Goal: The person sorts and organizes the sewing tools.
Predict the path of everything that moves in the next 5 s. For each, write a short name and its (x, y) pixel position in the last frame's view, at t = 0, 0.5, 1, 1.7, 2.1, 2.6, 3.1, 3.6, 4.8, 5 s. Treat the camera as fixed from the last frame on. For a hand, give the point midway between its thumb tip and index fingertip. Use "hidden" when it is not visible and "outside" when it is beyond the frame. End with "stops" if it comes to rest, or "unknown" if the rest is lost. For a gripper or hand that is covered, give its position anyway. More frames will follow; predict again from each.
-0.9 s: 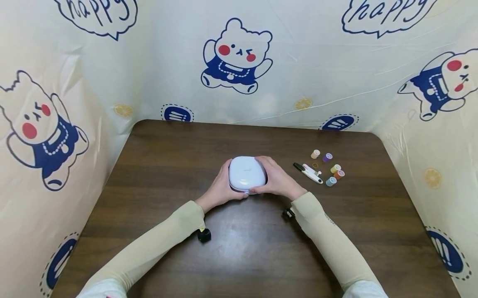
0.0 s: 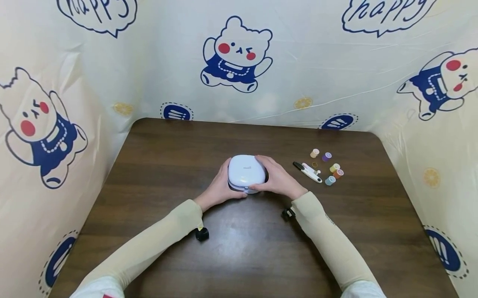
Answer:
right hand: (245, 172) (245, 170) (246, 170) (252, 161) (254, 154) (258, 149) (258, 146) stops

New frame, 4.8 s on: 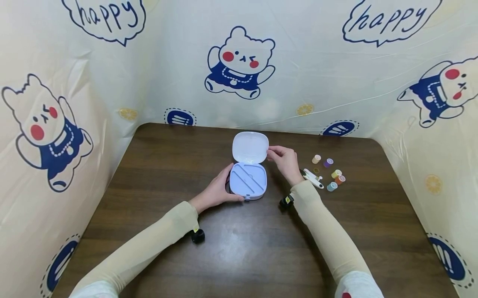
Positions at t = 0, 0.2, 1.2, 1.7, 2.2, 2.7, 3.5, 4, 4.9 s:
right hand: (259, 150) (260, 150) (261, 162) (253, 177) (246, 185) stops

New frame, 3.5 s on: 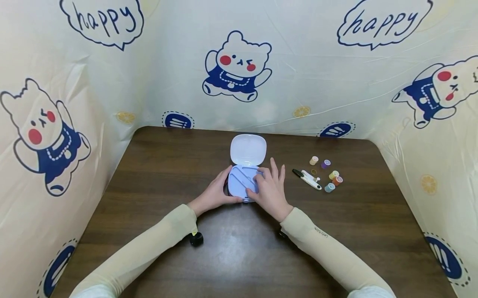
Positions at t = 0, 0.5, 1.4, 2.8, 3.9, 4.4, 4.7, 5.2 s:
lavender divider tray: (246, 182) (245, 182) (246, 181) (286, 164) (278, 156) stops
right hand: (245, 187) (245, 186) (245, 184) (285, 168) (276, 159) stops

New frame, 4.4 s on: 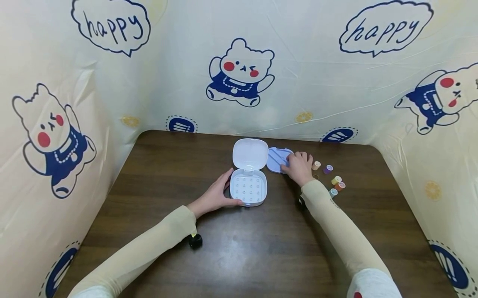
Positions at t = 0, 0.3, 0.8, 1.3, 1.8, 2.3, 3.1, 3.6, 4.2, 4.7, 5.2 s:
right hand: (278, 163) (278, 162) (281, 163) (289, 168) (300, 174) (315, 181) (329, 191) stops

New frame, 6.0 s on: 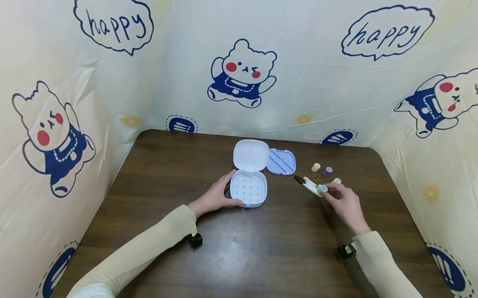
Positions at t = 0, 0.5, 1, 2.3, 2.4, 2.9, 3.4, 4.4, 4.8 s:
teal thread spool: (322, 190) (307, 187) (292, 184) (261, 178) (258, 177) (250, 177) (244, 177) (239, 176) (238, 177)
right hand: (317, 190) (302, 187) (287, 184) (255, 179) (253, 178) (244, 178) (238, 178) (233, 178) (232, 178)

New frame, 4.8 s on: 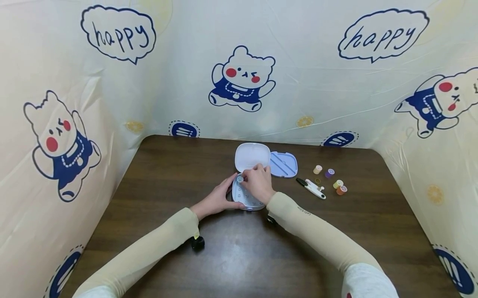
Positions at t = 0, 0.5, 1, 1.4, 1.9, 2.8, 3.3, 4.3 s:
right hand: (234, 181) (234, 182) (235, 181) (237, 179) (246, 180) (274, 183) (290, 184) (320, 186)

